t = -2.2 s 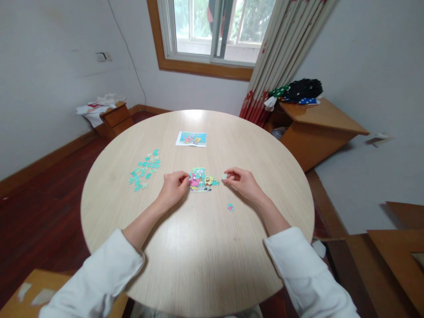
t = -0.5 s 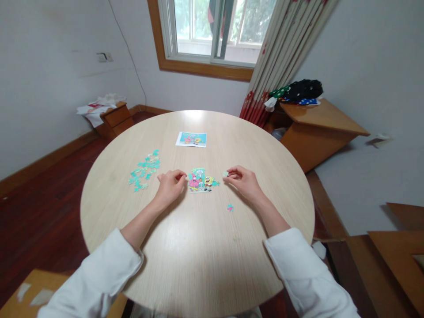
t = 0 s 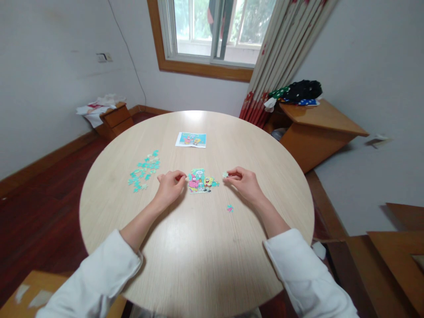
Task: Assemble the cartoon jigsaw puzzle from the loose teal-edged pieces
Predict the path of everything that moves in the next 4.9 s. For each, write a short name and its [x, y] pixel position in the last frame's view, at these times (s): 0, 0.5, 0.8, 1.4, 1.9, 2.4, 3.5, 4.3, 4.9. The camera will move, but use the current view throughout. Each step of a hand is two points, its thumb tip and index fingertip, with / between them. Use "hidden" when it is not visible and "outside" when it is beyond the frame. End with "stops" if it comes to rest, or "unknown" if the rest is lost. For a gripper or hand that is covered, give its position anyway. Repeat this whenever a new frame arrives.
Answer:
pale teal and cream puzzle piece: [225, 177] [208, 183] [204, 187] [203, 186] [195, 179] [183, 170] stops
left hand: [184, 177]/[187, 181] [198, 183]/[200, 182] [202, 187]/[204, 183] [201, 186]/[201, 186] [193, 179]/[193, 180] [185, 174]/[180, 174] [181, 174]/[182, 167] [187, 175]/[184, 170] [184, 173]/[179, 169]
right hand: [224, 179]/[227, 176] [209, 189]/[211, 185] [204, 192]/[205, 189] [203, 192]/[202, 186] [210, 185]/[208, 176] [217, 180]/[215, 174] stops

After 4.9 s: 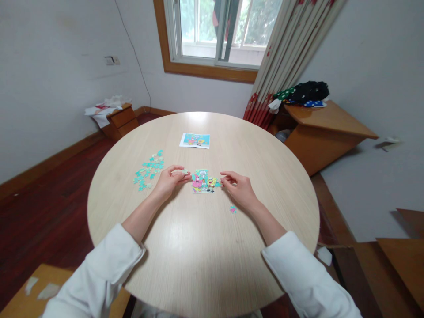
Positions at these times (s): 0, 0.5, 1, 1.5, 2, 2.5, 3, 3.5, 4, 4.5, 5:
pale teal and cream puzzle piece: [185, 171] [186, 173] [187, 174] [189, 177] [192, 190] stops
left hand: [188, 173]/[183, 169] [189, 175]/[184, 171] [188, 175]/[187, 172] [191, 176]/[189, 174] [194, 187]/[189, 188] [193, 188]/[189, 189] [194, 190]/[188, 190] [194, 190]/[188, 191] [193, 192]/[187, 191] [169, 162]/[162, 170] [166, 164]/[159, 171]
right hand: [222, 180]/[218, 175] [221, 180]/[217, 176] [220, 181]/[217, 177] [221, 181]/[216, 177] [221, 182]/[217, 178] [220, 182]/[216, 178] [220, 182]/[216, 178] [220, 182]/[216, 178] [220, 182]/[216, 178] [230, 174]/[231, 177] [234, 179]/[236, 180]

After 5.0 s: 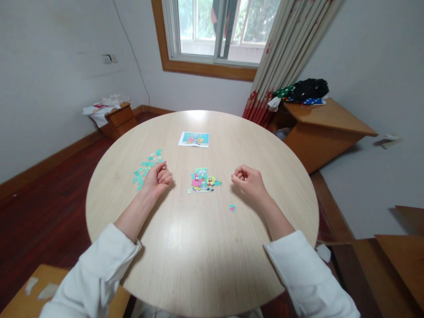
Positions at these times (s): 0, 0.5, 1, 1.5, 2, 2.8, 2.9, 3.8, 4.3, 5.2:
pink and teal puzzle piece: [233, 208] [232, 207] [232, 204] [234, 203] [229, 194] stops
right hand: [233, 177]/[235, 179] [232, 209]/[232, 203] [234, 212]/[231, 206] [233, 211]/[237, 204] [226, 199]/[230, 196] [227, 197]/[225, 194] [227, 198]/[225, 194] [229, 198]/[223, 193] [229, 198]/[223, 193] [227, 202]/[229, 193]

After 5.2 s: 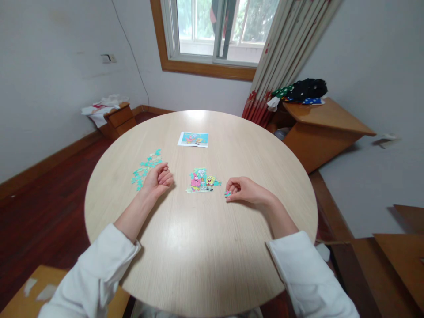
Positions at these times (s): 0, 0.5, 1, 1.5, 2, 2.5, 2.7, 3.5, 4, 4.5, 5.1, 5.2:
pink and teal puzzle piece: [228, 194] [218, 188] [210, 190] [207, 189] [206, 188] [206, 189] [206, 189] [204, 187] [204, 187] [204, 187] [190, 175] [186, 172]
left hand: [167, 164]/[161, 170] [198, 179]/[189, 186] [210, 192]/[205, 198] [207, 190]/[202, 194] [208, 192]/[203, 189] [204, 191]/[203, 189] [204, 191]/[202, 190] [202, 188]/[200, 187] [203, 188]/[202, 183] [205, 192]/[203, 185] [190, 177]/[190, 173] [186, 174]/[187, 171]
right hand: [226, 202]/[228, 193] [212, 194]/[223, 186] [202, 196]/[215, 189] [203, 195]/[213, 192] [204, 192]/[212, 191] [204, 193]/[212, 192] [204, 193]/[212, 192] [206, 189]/[207, 189] [207, 188]/[207, 190] [207, 188]/[207, 190] [210, 186]/[208, 187] [211, 186]/[208, 187]

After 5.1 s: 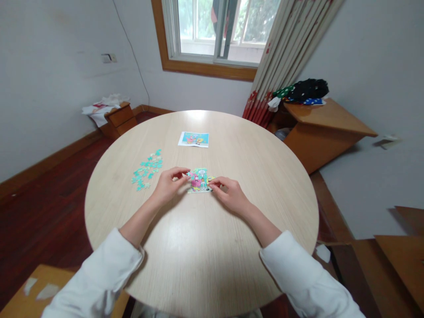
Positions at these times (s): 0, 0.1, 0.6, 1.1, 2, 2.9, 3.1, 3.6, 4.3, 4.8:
left hand: [191, 177]/[191, 173] [187, 175]/[187, 171] [191, 179]/[189, 177] [192, 181]/[191, 179] [190, 180]/[190, 180] [186, 182]/[192, 183] [184, 179]/[190, 179] [182, 174]/[183, 166] [199, 189]/[197, 174] [202, 189]/[198, 174]
right hand: [211, 186]/[209, 188] [211, 186]/[209, 187] [212, 187]/[209, 188] [212, 187]/[208, 189] [212, 188]/[209, 189] [212, 187]/[209, 189] [217, 182]/[214, 183] [231, 175]/[233, 162] unknown

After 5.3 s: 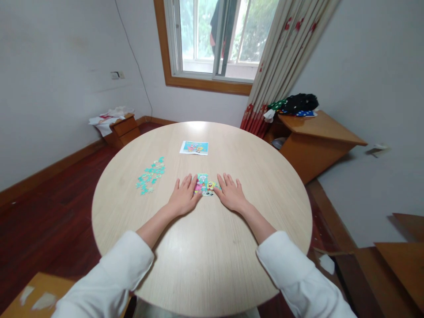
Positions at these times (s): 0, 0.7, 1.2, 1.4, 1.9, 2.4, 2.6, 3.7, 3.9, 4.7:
left hand: [201, 191]/[197, 177] [175, 174]/[178, 174] [161, 172]/[149, 165] [166, 172]/[153, 165] [168, 166]/[162, 161] [167, 170]/[170, 173] [167, 170]/[169, 172] [186, 163]/[181, 161] [188, 166]/[181, 166] [189, 169]/[189, 163]
right hand: [215, 186]/[218, 175] [228, 179]/[227, 171] [227, 180]/[226, 173] [227, 180]/[226, 173] [227, 180]/[225, 174] stops

